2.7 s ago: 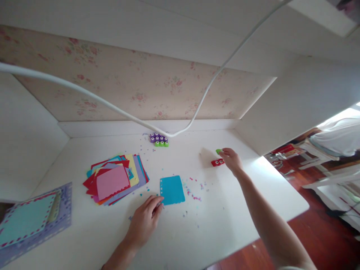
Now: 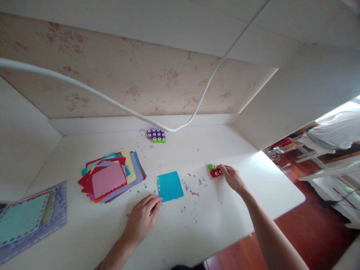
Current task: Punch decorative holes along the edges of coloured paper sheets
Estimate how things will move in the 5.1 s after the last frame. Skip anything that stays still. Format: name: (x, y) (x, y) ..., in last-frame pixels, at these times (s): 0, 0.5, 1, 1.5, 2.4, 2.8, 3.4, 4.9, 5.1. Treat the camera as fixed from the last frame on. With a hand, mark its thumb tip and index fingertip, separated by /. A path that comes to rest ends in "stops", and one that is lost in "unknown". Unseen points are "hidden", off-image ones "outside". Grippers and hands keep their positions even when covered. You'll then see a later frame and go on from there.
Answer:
blue paper square: (170, 186) (170, 186) (170, 192) (176, 184) (172, 177) (172, 178) (171, 178) (168, 180) (168, 180)
small green craft punch: (155, 140) (155, 140) (153, 139) (151, 145) (158, 183) (157, 183) (158, 184) (158, 187) (158, 187)
left hand: (160, 203)/(164, 201) (157, 181)/(160, 180) (150, 145)/(157, 140) (151, 146)/(153, 144) (157, 189)/(157, 182) (157, 189)/(158, 182) (158, 189)/(159, 182) (157, 191)/(159, 183) (156, 193)/(159, 185)
right hand: (221, 166)/(215, 170) (199, 176)/(196, 176) (178, 195)/(180, 185) (181, 185)/(184, 188) (179, 179)/(179, 186) (180, 180)/(178, 186) (179, 179)/(178, 185) (176, 181)/(174, 186) (175, 184)/(174, 186)

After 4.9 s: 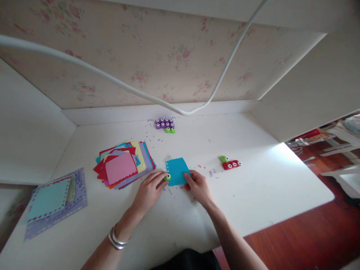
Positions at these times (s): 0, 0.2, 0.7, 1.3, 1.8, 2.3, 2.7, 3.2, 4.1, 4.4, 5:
small green craft punch: (168, 178) (168, 179) (168, 180) (168, 179) (168, 180) (168, 179) (167, 178) (168, 178) (159, 178) (157, 180) (173, 190)
left hand: (167, 182)/(169, 174) (166, 184)/(168, 176) (164, 185)/(167, 178) (164, 184)/(167, 177) (164, 184)/(166, 177) (163, 184)/(167, 176) (164, 183)/(166, 174) (169, 174)/(169, 177) (157, 177)/(159, 177) (156, 184)/(156, 176) (172, 195)/(171, 181)
right hand: (186, 173)/(183, 177) (185, 176)/(184, 177) (187, 174)/(185, 179) (187, 175)/(185, 181) (186, 174)/(184, 181) (186, 174)/(185, 181) (186, 174)/(185, 181) (186, 175)/(184, 179) (188, 174)/(186, 181) (188, 174)/(188, 172) (176, 194)/(169, 187)

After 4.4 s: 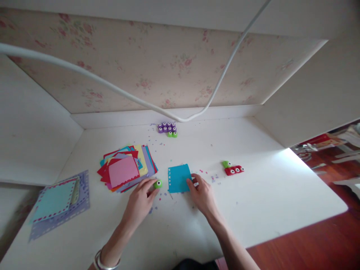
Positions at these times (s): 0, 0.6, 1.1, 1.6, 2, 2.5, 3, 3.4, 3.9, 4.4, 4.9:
blue paper square: (179, 178) (179, 179) (179, 179) (179, 179) (179, 179) (183, 185) (191, 175) (179, 176) stops
small green craft punch: (158, 184) (174, 194) (232, 159) (231, 162) stops
small green craft punch: (170, 135) (170, 135) (170, 135) (170, 135) (170, 135) (169, 135) (163, 168) (161, 183) (163, 183) stops
left hand: (157, 188)/(157, 180) (172, 200)/(172, 186) (166, 200)/(168, 193) (166, 200)/(169, 195) (173, 166)/(176, 164) (165, 139)/(171, 135) (164, 170)/(163, 168) (160, 188)/(163, 181) (159, 188)/(160, 180) (160, 190)/(162, 181) (161, 191)/(163, 182)
right hand: (189, 179)/(189, 177) (176, 199)/(170, 191) (234, 160)/(234, 159) (236, 161)/(232, 161) (208, 173)/(204, 173) (191, 187)/(192, 174) (200, 177)/(198, 182) (187, 178)/(188, 182) (186, 180)/(184, 185) (186, 180)/(184, 186) (187, 178)/(184, 181)

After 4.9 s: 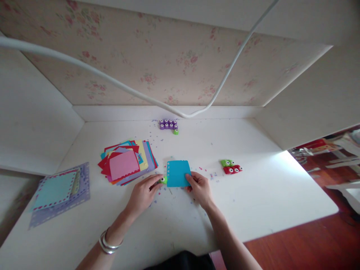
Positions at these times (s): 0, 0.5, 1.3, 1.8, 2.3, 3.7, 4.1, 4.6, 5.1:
left hand: (161, 185)/(164, 176) (161, 184)/(163, 176) (161, 184)/(164, 176) (161, 184)/(164, 176) (162, 184)/(165, 175) (162, 185)/(164, 178) (163, 185)/(164, 179) (163, 185)/(164, 179) (167, 180)/(166, 180)

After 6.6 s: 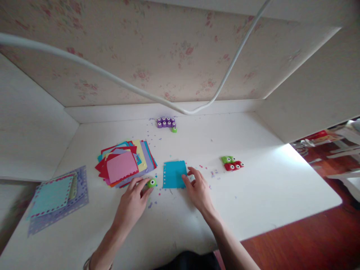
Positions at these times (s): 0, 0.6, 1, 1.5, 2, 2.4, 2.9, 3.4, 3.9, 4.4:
small green craft punch: (152, 184) (172, 202) (226, 161) (239, 158) (236, 159) stops
small green craft punch: (174, 130) (174, 130) (174, 130) (174, 130) (174, 130) (174, 130) (169, 143) (158, 201) (145, 199) (157, 195)
left hand: (151, 188)/(150, 180) (171, 208)/(174, 193) (165, 204)/(166, 197) (163, 205)/(166, 201) (163, 204)/(167, 202) (162, 205)/(168, 201) (157, 201)/(162, 197) (159, 205)/(161, 194) (149, 201)/(150, 192) (158, 201)/(158, 191)
right hand: (187, 176)/(188, 170) (176, 207)/(167, 197) (229, 165)/(227, 162) (239, 156)/(239, 155) (241, 152)/(239, 151) (181, 140)/(181, 134) (172, 145)/(169, 142) (161, 204)/(161, 193) (178, 188)/(181, 168) (185, 181)/(185, 187)

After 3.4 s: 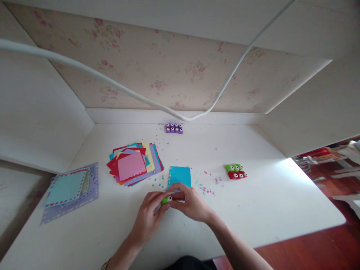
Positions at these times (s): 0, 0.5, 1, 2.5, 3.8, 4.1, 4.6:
small green craft punch: (166, 200) (153, 197) (165, 195) (166, 194) (164, 191) stops
left hand: (167, 204)/(169, 194) (157, 199)/(158, 191) (165, 200)/(165, 191) (165, 199)/(165, 189) (162, 195)/(161, 187) stops
right hand: (170, 201)/(169, 192) (184, 190)/(187, 172) (191, 183)/(191, 190) (188, 184)/(188, 191) stops

